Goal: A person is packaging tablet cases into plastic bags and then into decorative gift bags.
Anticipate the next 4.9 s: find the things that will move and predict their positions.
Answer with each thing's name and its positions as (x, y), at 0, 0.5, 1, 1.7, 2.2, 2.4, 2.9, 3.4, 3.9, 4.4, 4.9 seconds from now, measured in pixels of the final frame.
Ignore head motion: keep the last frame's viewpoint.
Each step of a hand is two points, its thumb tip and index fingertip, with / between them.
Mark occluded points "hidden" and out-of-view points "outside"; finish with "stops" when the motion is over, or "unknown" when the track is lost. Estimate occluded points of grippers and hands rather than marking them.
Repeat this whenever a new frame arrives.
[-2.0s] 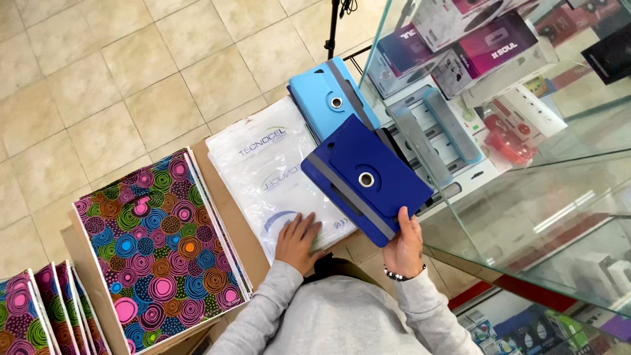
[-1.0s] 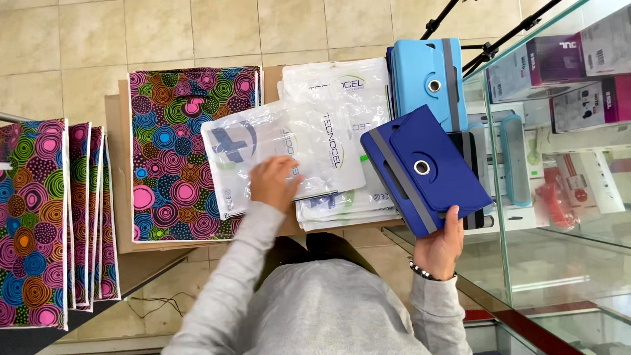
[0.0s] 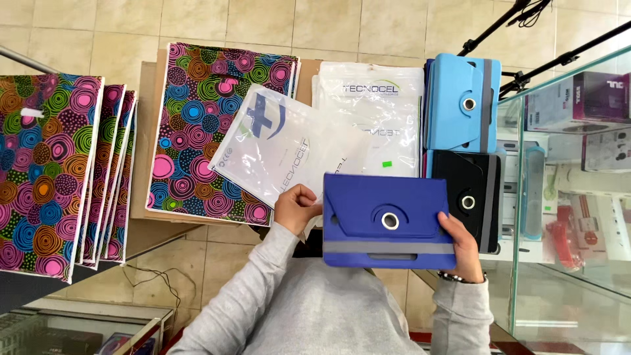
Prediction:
dark blue tablet case: (388, 221) (396, 224) (383, 213) (344, 208) (338, 210) (337, 204) (229, 163) (186, 188) (219, 174) hidden hidden
clear Tecnocel plastic bag: (286, 156) (281, 153) (248, 185) (225, 156) (224, 155) (232, 151) (244, 155) (169, 160) (223, 165) (168, 187) (157, 196)
left hand: (327, 207)/(314, 200) (331, 220)/(308, 205) (309, 185)/(299, 199) (290, 193)/(276, 182) (275, 186)/(271, 187) (274, 190)/(270, 192) (248, 204)/(252, 210) (151, 164)/(159, 167) (173, 173)/(155, 163) (175, 190)/(153, 166) (165, 194)/(159, 194)
right hand: (439, 215)/(434, 211) (437, 214)/(432, 213) (423, 206)/(422, 210) (380, 205)/(375, 203) (384, 200)/(383, 200) (380, 193)/(384, 190) (273, 188)/(319, 133) (235, 192)/(236, 192) (286, 154)/(314, 110) (180, 174)/(191, 173) (170, 186)/(183, 187)

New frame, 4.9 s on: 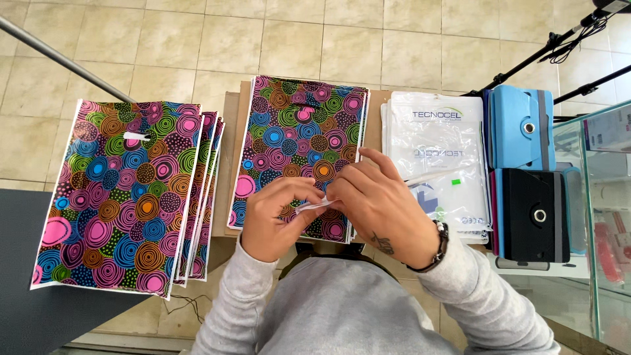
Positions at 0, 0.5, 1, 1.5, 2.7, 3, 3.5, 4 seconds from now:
clear Tecnocel plastic bag: (317, 206) (331, 203) (341, 204) (350, 200) (390, 188) (397, 188) (402, 181) (394, 144)
left hand: (326, 204)/(322, 204) (322, 208)/(317, 208) (329, 204)/(323, 207) (346, 215)/(344, 192) (378, 193)/(374, 188) (384, 196)/(380, 187) (394, 185)/(386, 184) (497, 111)/(499, 105)
right hand: (327, 197)/(339, 198) (334, 202)/(348, 188) (340, 202)/(355, 197) (360, 185)/(364, 188) (398, 184)/(402, 182) (411, 183)/(413, 163) (411, 187)/(424, 141) (401, 179)/(400, 172)

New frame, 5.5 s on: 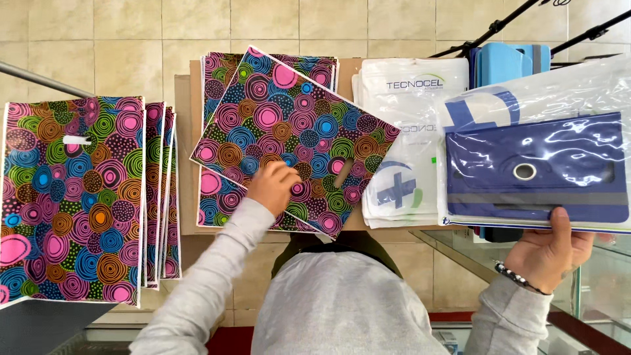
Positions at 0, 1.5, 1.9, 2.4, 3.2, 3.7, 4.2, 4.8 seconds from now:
dark blue tablet case: (534, 172) (406, 164) (383, 170) (394, 134) hidden hidden hidden hidden
clear Tecnocel plastic bag: (552, 153) (446, 148) (427, 143) (440, 75) hidden hidden hidden hidden
colorful circle-patterned gift bag: (294, 141) (304, 176) (301, 192) (316, 164) (200, 256) (18, 259) (116, 199) (82, 212)
left hand: (288, 187)/(301, 179) (377, 230)/(384, 206) (337, 132)/(333, 102) (304, 113)/(301, 89) outside/(76, 336) outside (163, 230)/(113, 202) (209, 236)/(164, 186)
right hand: (559, 211)/(578, 212) (394, 198)/(414, 185) (383, 210)/(401, 190) (406, 189)/(471, 139) (272, 189)/(282, 132) (17, 137)/(16, 116) (169, 102)/(181, 97) (285, 91)/(283, 87)

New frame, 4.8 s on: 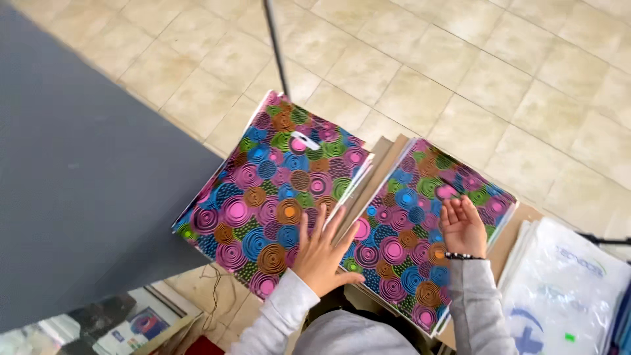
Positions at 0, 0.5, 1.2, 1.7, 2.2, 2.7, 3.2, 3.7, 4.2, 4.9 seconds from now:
colorful circle-patterned gift bag: (273, 195) (255, 180) stops
clear Tecnocel plastic bag with green sticker: (562, 301) (562, 301) (562, 301) (562, 301) (553, 304) (558, 316) (493, 283) (457, 270) (457, 267) (472, 266)
left hand: (366, 283)/(361, 222) (466, 354)/(476, 335) outside outside outside outside (442, 306)/(438, 308) (475, 310)/(478, 299) (480, 318)/(482, 309) (494, 322)/(489, 316)
right hand: (464, 199)/(463, 195) outside outside outside outside outside outside outside outside outside

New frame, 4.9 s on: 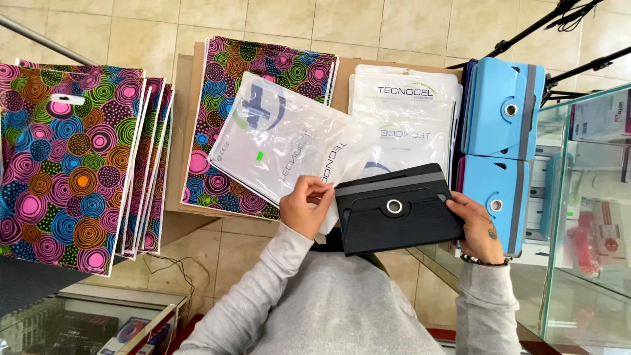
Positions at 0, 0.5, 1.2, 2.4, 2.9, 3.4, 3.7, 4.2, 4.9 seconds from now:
black tablet case: (397, 209) (397, 181) (306, 155) (255, 196) hidden hidden hidden (256, 193) (291, 187)
clear Tecnocel plastic bag with green sticker: (286, 148) (290, 131) (329, 149) (265, 181) (245, 185) (257, 186) (265, 187) (263, 188) (295, 181)
left hand: (331, 190)/(321, 187) (335, 186)/(342, 181) (329, 206)/(311, 219) (241, 179)/(241, 173) (240, 186)/(242, 184) (247, 190)/(242, 187) (262, 189)/(257, 185) (261, 199)/(254, 170) (288, 202)/(287, 176)
right hand: (446, 201)/(439, 189) (456, 200)/(455, 185) (390, 255)/(387, 198) (256, 181)/(250, 150) (242, 175)/(247, 177) (251, 186)/(260, 168) (272, 172)/(278, 172) (286, 168)/(289, 178) (303, 173)/(313, 171)

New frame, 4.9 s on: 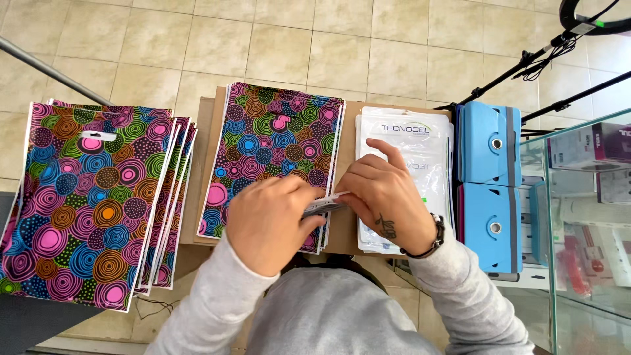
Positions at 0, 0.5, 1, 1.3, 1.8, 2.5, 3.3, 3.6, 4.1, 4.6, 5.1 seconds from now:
black tablet case: (323, 208) hidden hidden hidden hidden (337, 205) (358, 170) (465, 153) (484, 190) (493, 191) (516, 195)
clear Tecnocel plastic bag with green sticker: (325, 203) (337, 200) (349, 194) (357, 193) (368, 194) (343, 197) (356, 129) (483, 129) (508, 170) (512, 173) (530, 181)
colorful circle-patterned gift bag: (274, 158) (274, 158) (274, 158) (274, 158) (274, 158) (274, 158) (274, 158) (274, 158) (278, 165) (278, 158) (299, 156)
left hand: (319, 222)/(319, 198) (325, 210)/(318, 203) (336, 203)/(333, 198) (347, 198)/(344, 195) (358, 201)/(353, 201) (305, 202)/(300, 206) (244, 160)/(202, 89) (315, 187)/(308, 180) (322, 195)/(308, 193) (319, 185)/(311, 189) (250, 197)/(268, 196)
right hand: (335, 195)/(343, 193) (353, 192)/(360, 189) (363, 193)/(370, 189) (362, 194)/(367, 188) (368, 199)/(373, 166) (384, 199)/(397, 159) (373, 170)/(378, 157) (491, 185)/(506, 163) (507, 219)/(518, 218) (518, 222)/(533, 207) (535, 232)/(551, 232)

